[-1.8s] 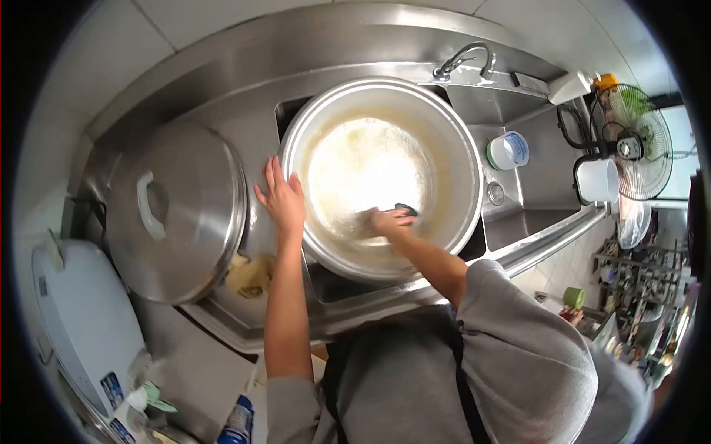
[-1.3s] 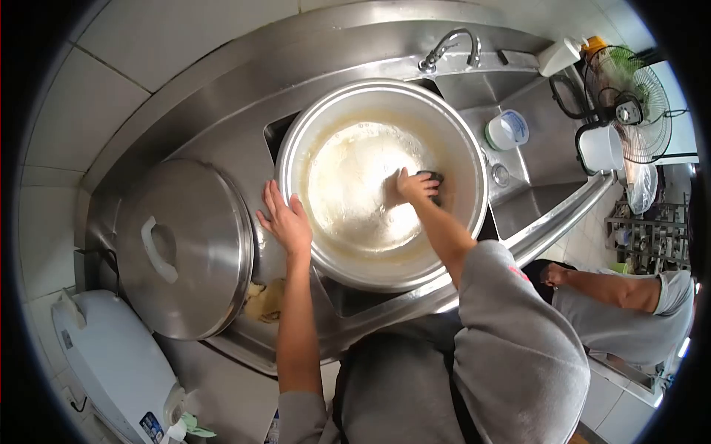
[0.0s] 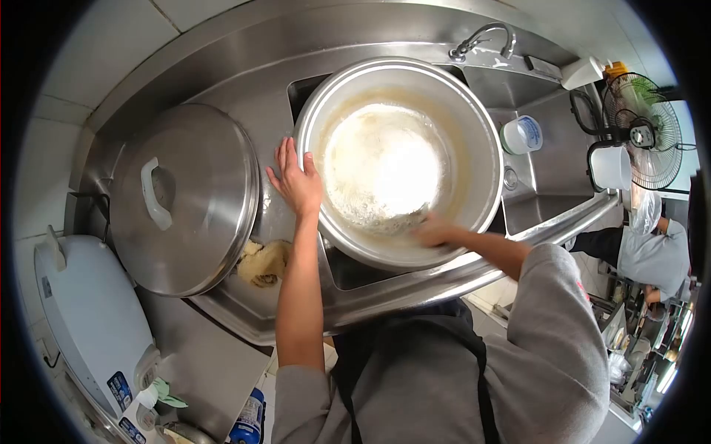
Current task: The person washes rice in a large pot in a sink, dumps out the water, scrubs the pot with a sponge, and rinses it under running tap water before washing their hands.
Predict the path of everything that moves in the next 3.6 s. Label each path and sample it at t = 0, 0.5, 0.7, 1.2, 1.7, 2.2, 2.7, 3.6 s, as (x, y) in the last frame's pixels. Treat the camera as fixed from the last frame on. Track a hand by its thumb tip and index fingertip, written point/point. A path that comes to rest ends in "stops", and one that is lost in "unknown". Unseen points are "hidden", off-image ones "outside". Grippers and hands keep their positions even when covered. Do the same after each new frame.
dark scouring sponge: (422, 222) (376, 241) (319, 188) (316, 178) (311, 157) (442, 105) (397, 238) (475, 191)
right hand: (416, 238)/(412, 237) (355, 226)/(352, 216) (318, 181)/(310, 193) (316, 147)/(310, 161) (312, 155)/(314, 156) (454, 102)/(446, 95) (401, 246)/(395, 239) (484, 191)/(482, 182)

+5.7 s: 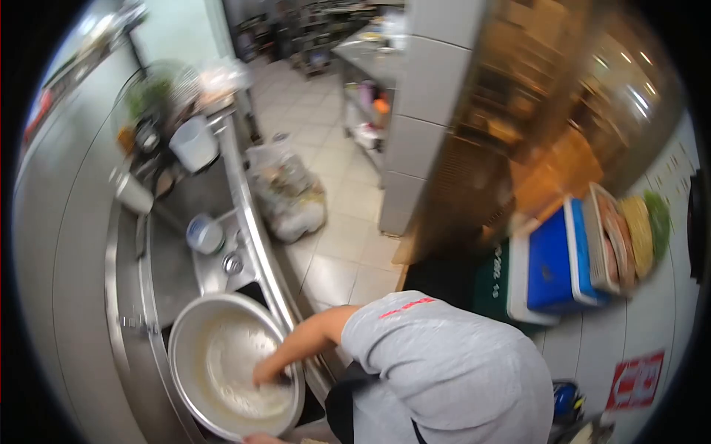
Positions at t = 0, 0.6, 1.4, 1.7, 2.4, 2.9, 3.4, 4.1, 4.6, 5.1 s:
large metal pot: (237, 366) (237, 368) (233, 371) (230, 373) (227, 381) (226, 383) (228, 380) (234, 369) (244, 369) (208, 356)
dark scouring sponge: (278, 379) (263, 428) (287, 308) (219, 399) (313, 383) (269, 327) (272, 304) (204, 291) (228, 242) (200, 235)
left hand: (240, 438)/(234, 441) (235, 441)/(234, 442) (236, 437)/(233, 443) (238, 434)/(232, 443) (240, 436)/outside (239, 436)/outside (238, 436)/(233, 443) (241, 436)/(235, 443) (240, 430)/(232, 440) (221, 288)/(208, 302)
right hand: (271, 387)/(261, 387) (236, 429)/(246, 432) (262, 322)/(267, 326) (183, 388)/(196, 397) (286, 393)/(288, 398) (276, 358)/(255, 346) (270, 330)/(263, 324) (195, 307)/(187, 301) (199, 240)/(206, 238) (142, 311)/(143, 311)

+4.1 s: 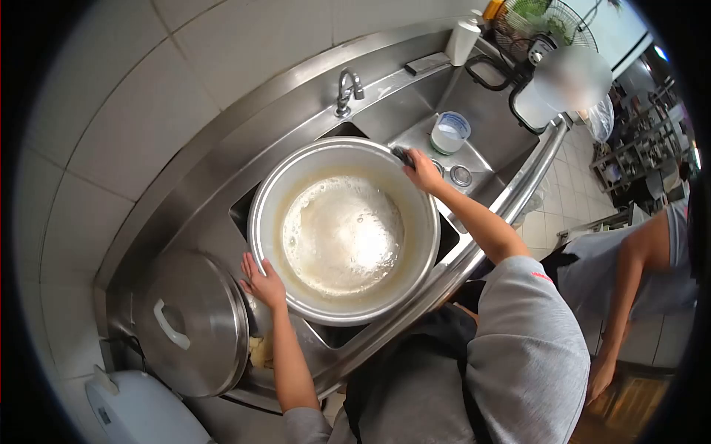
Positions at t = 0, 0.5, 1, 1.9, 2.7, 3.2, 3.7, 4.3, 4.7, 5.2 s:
large metal pot: (344, 231) (341, 232) (358, 205) (356, 208) (355, 204) (353, 207) (353, 207) (365, 213) (459, 157) (503, 100)
dark scouring sponge: (403, 157) (454, 164) (448, 131) stops
left hand: (264, 263)/(249, 255) (271, 259)/(252, 253) (441, 199)/(416, 183) (424, 180)/(401, 169) (430, 183)/(406, 173) (360, 107)/(365, 104) (370, 144)/(362, 138) (316, 306)/(302, 306) (489, 55)/(471, 55) (546, 8)/(529, 19)
right hand: (406, 168)/(406, 156) (464, 144)/(465, 149) (360, 92)/(359, 93) (381, 129)/(380, 134) (381, 92)/(373, 98) (377, 98)/(371, 98) (388, 122)/(380, 127) (402, 140)/(400, 146) (460, 144)/(455, 156) (477, 145)/(471, 157)

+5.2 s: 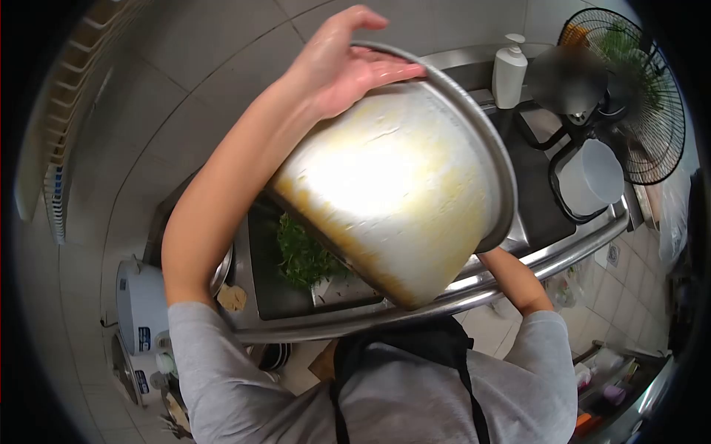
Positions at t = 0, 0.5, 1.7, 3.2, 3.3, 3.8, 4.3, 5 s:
large metal pot: (394, 178) (288, 232) (277, 250) (305, 241) (274, 249) (266, 242) (297, 238) (304, 229)
left hand: (390, 17)/(404, 47) (157, 174)/(178, 175) (223, 268)/(233, 268) (279, 219)/(299, 226) (243, 221)/(264, 225) (220, 264)/(225, 270) (257, 284)/(255, 291) (330, 199)/(335, 194)
right hand: (432, 216)/(425, 227) (388, 204)/(384, 216) (387, 173)/(387, 176) (350, 152)/(344, 142) (328, 153)/(327, 148) (344, 196)/(355, 200) (360, 202)/(373, 197) (338, 175)/(331, 181)

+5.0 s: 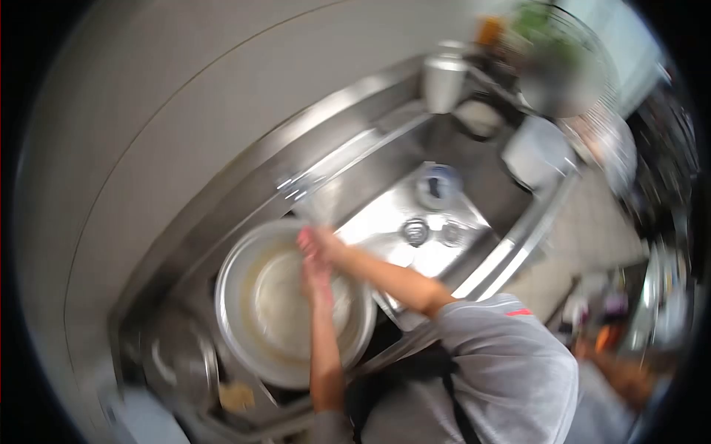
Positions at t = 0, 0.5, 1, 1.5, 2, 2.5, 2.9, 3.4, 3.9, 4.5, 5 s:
large metal pot: (294, 302) (306, 302) (297, 303) (296, 304) (294, 303) (293, 308) (294, 306) (289, 315) (283, 335) (333, 264) (266, 332)
left hand: (310, 260)/(312, 253) (365, 269)/(349, 258) (364, 265)/(341, 256) (378, 310)/(357, 289) (341, 230)/(330, 225) (375, 335)/(357, 315) (330, 221)/(314, 218) (291, 380)/(267, 384) (223, 402)/(218, 393) (403, 34)/(400, 61) (126, 351)/(159, 329)
right hand: (306, 230)/(300, 239) (320, 221)/(315, 227) (309, 229)/(308, 241) (322, 250)/(324, 261) (306, 232)/(310, 240) (302, 235)/(305, 241) (309, 229)/(306, 238) (321, 244)/(326, 238) (362, 253)/(362, 255) (374, 278)/(368, 283) (341, 292)/(344, 294)

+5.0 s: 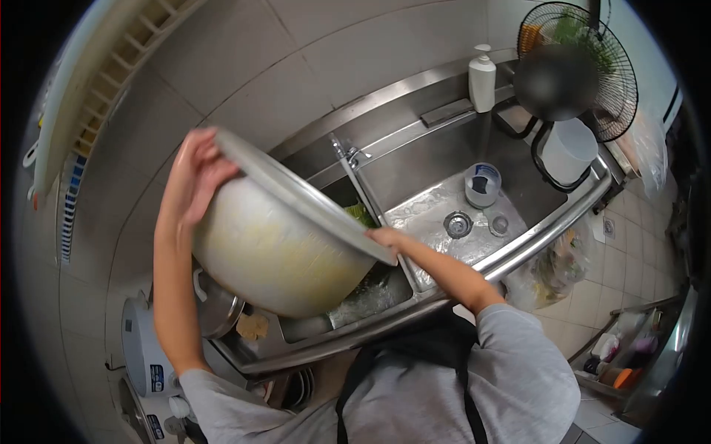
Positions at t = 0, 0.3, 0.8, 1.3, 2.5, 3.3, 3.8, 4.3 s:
large metal pot: (289, 228) (306, 246) (331, 257) stops
left hand: (212, 135)/(230, 140) (242, 297)/(247, 301) (302, 321)/(300, 327) (389, 253)/(377, 238) (348, 180)/(355, 177) (320, 298)/(311, 291) (372, 287)/(356, 264) (364, 290)/(360, 269)
right hand: (363, 234)/(368, 241) (370, 196)/(382, 199) (362, 194)/(368, 189) (357, 191)/(355, 197) (369, 173)/(365, 172) (342, 214)/(338, 221) (356, 205)/(353, 212) (359, 193)/(354, 198)

